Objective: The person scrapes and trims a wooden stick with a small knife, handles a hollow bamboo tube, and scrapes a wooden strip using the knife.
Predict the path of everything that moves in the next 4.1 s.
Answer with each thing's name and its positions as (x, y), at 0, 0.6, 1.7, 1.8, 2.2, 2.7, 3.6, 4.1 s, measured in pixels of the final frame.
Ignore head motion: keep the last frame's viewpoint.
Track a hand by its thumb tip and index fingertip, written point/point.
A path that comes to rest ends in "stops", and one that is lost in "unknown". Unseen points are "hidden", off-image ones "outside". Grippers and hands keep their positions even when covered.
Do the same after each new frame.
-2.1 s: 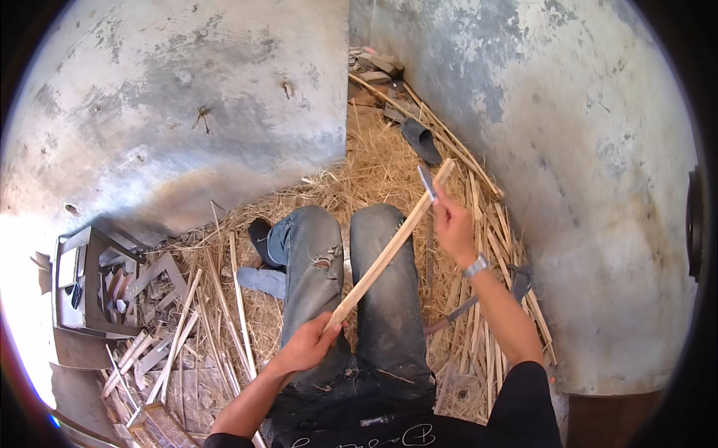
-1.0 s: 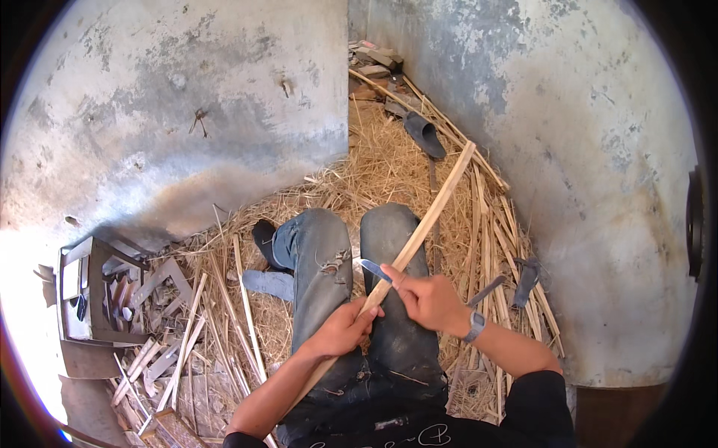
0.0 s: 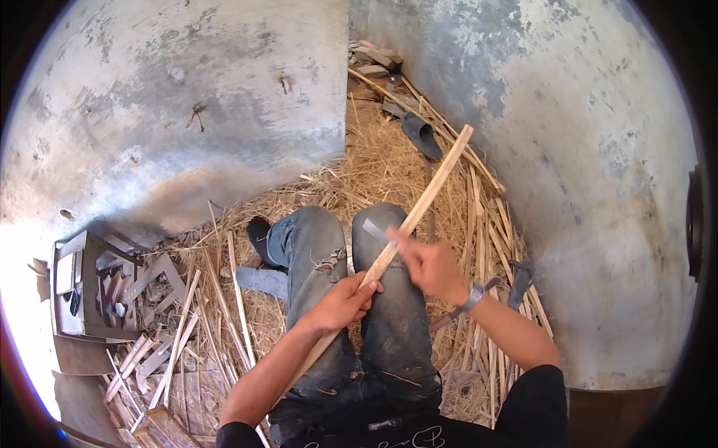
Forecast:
long pale wooden strip: (384, 262) (380, 267) (380, 263) (379, 264) (380, 263) (381, 265) (377, 264) (378, 279)
small knife with pink handle: (387, 240) (388, 260) (420, 220) (427, 206) (424, 203) (383, 260) (379, 257) (444, 239)
left hand: (375, 283)/(381, 292) (378, 284)/(377, 289) (371, 288)/(363, 285) (371, 289)/(363, 287) (372, 287)/(365, 286) (375, 285)/(369, 285) (375, 285)/(370, 280) (357, 309)/(355, 290)
right hand: (411, 244)/(401, 225) (410, 255)/(401, 240) (431, 222)/(424, 209) (438, 215)/(431, 204) (421, 232)/(413, 225) (407, 262)/(397, 256) (408, 256)/(400, 235) (454, 245)/(440, 258)

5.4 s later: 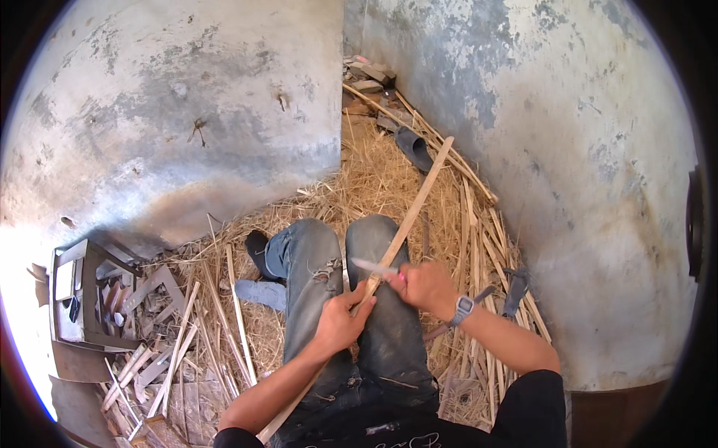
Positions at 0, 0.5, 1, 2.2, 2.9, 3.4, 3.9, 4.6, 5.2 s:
long pale wooden strip: (380, 272) (379, 273) (379, 273) (371, 273) (349, 293) (362, 289) (363, 288) (358, 292) (348, 301)
small knife with pink handle: (384, 271) (377, 281) (398, 250) (419, 210) (421, 191) (386, 268) (401, 247) (435, 195) (409, 237)
left hand: (373, 301)/(366, 290) (375, 299)/(372, 290) (375, 297)/(371, 285) (361, 297)/(368, 288) (329, 327)/(342, 327) (345, 327)/(346, 312) (348, 324)/(345, 306) (342, 333)/(336, 312) (323, 349)/(319, 327)
right hand: (389, 271)/(412, 282) (377, 287)/(402, 288) (394, 260)/(416, 270) (411, 221)/(429, 236) (424, 200)/(440, 219) (390, 268)/(418, 277) (395, 255)/(418, 263) (423, 213)/(437, 231) (408, 240)/(424, 245)

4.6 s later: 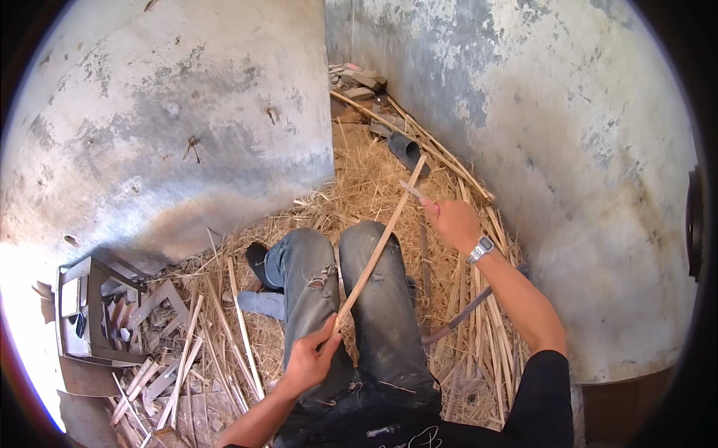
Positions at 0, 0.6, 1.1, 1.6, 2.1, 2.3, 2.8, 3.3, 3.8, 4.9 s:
long pale wooden strip: (351, 299) (343, 308) (341, 311) (342, 311) (347, 315) (348, 312) (345, 310) (342, 313) stops
small knife with pink handle: (422, 198) (399, 241) (392, 253) (433, 176) (391, 254) (419, 205) (410, 203) (431, 187) (424, 203) (412, 189)
left hand: (338, 339)/(332, 319) (321, 356)/(316, 335) (313, 364)/(312, 349) (314, 367)/(310, 349) (322, 369)/(317, 346) (322, 368)/(317, 345) (316, 367)/(311, 345) stops
right hand: (410, 218)/(427, 234) (398, 245)/(415, 249) (391, 257)/(414, 265) (428, 192)/(445, 211) (398, 247)/(421, 260) (414, 218)/(433, 236) (410, 208)/(430, 224) (424, 194)/(448, 214) (427, 208)/(430, 213) (419, 207)/(409, 202)

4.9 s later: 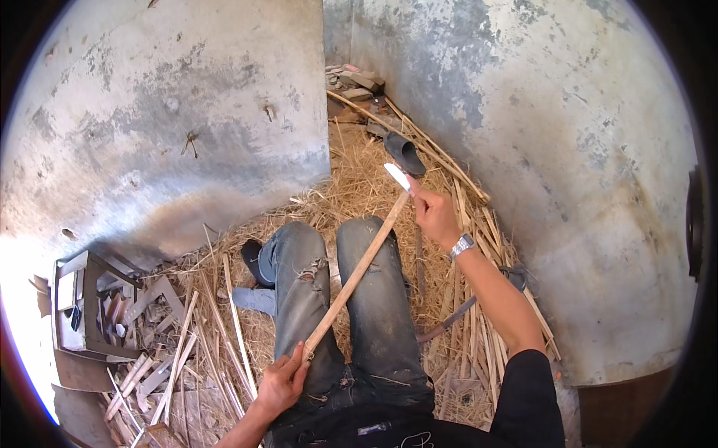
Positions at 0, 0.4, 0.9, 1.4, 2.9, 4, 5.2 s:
long pale wooden strip: (334, 310) (333, 312) (336, 312) (345, 310) (335, 304) (341, 288) (355, 272)
small knife with pink handle: (407, 186) (384, 217) (362, 268) (368, 269) (378, 246) (413, 274) (368, 259)
left hand: (307, 367)/(302, 344) (306, 367)/(300, 345) (312, 368)/(306, 348) (330, 350)/(323, 331) (312, 333)/(323, 350) (340, 303)/(347, 308) (351, 283)/(356, 297)
right hand: (414, 204)/(404, 199) (403, 231)/(389, 210) (380, 274)/(364, 261) (381, 290)/(365, 272) (381, 268)/(371, 256) (412, 275)/(411, 299) (368, 268)/(389, 271)

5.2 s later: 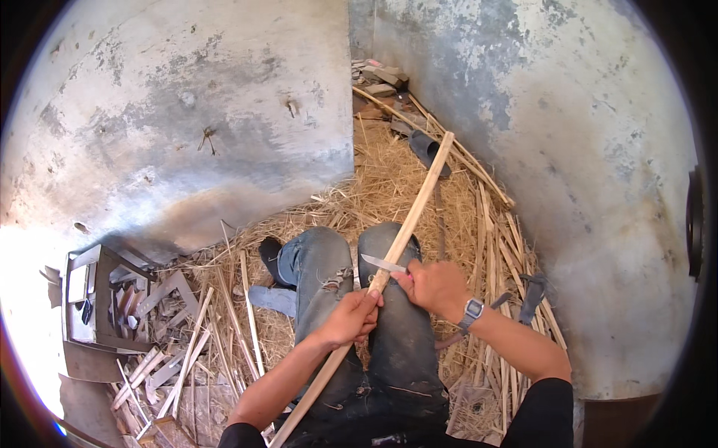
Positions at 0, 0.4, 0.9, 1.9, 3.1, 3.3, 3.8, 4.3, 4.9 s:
long pale wooden strip: (380, 281) (387, 286) (380, 283) (376, 275) (371, 280) (367, 288) (365, 305) (359, 324) (342, 333)
small knife with pink handle: (394, 268) (463, 194) (473, 221) (402, 249) (394, 246) (407, 225) (426, 217) (430, 213) (465, 187)
left hand: (375, 292)/(379, 307) (381, 296)/(384, 312) (373, 294)/(381, 309) (374, 286)/(373, 304) (368, 292)/(369, 311) (362, 306)/(362, 325) (351, 337)/(351, 355) (342, 360)/(340, 379) (315, 378)/(312, 397)
right hand: (394, 278)/(415, 280) (454, 215)/(464, 230) (467, 225)/(466, 235) (401, 256)/(422, 262) (401, 241)/(422, 247) (401, 247)/(423, 251) (413, 228)/(435, 235) (423, 232)/(439, 238) (454, 196)/(464, 211)

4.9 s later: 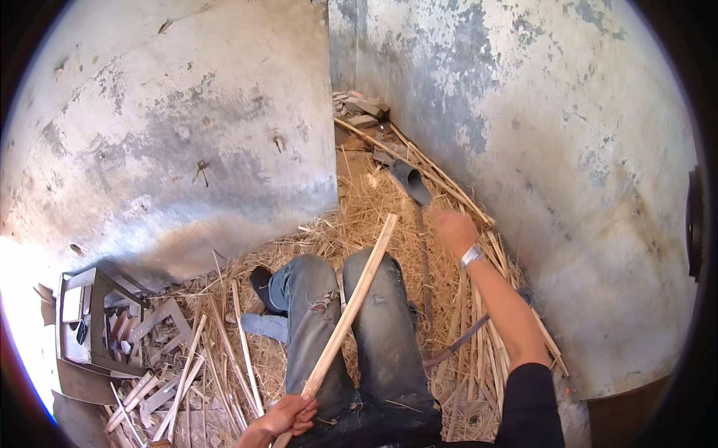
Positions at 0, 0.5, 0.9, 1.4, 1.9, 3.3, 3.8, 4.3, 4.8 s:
long pale wooden strip: (331, 352) (338, 346) (343, 342) (334, 348) (338, 349) (360, 326) (355, 327) (347, 335) (337, 353)
small knife with pink handle: (439, 212) (418, 248) (410, 242) (385, 268) (413, 237) (374, 308) (365, 311) (398, 245) (415, 215)
left hand: (308, 395)/(305, 413) (320, 382)/(320, 400) (330, 374)/(330, 392) (317, 385)/(315, 403) (321, 378)/(321, 400) (350, 338)/(349, 362) (344, 344)/(344, 369) (333, 363)/(329, 388) (313, 387)/(316, 408)
right hand: (428, 221)/(439, 234) (412, 246)/(427, 261) (402, 258)/(422, 268) (392, 257)/(411, 267) (418, 237)/(429, 257) (370, 318)/(396, 316) (371, 312)/(396, 314) (387, 262)/(409, 270) (413, 218)/(429, 238)

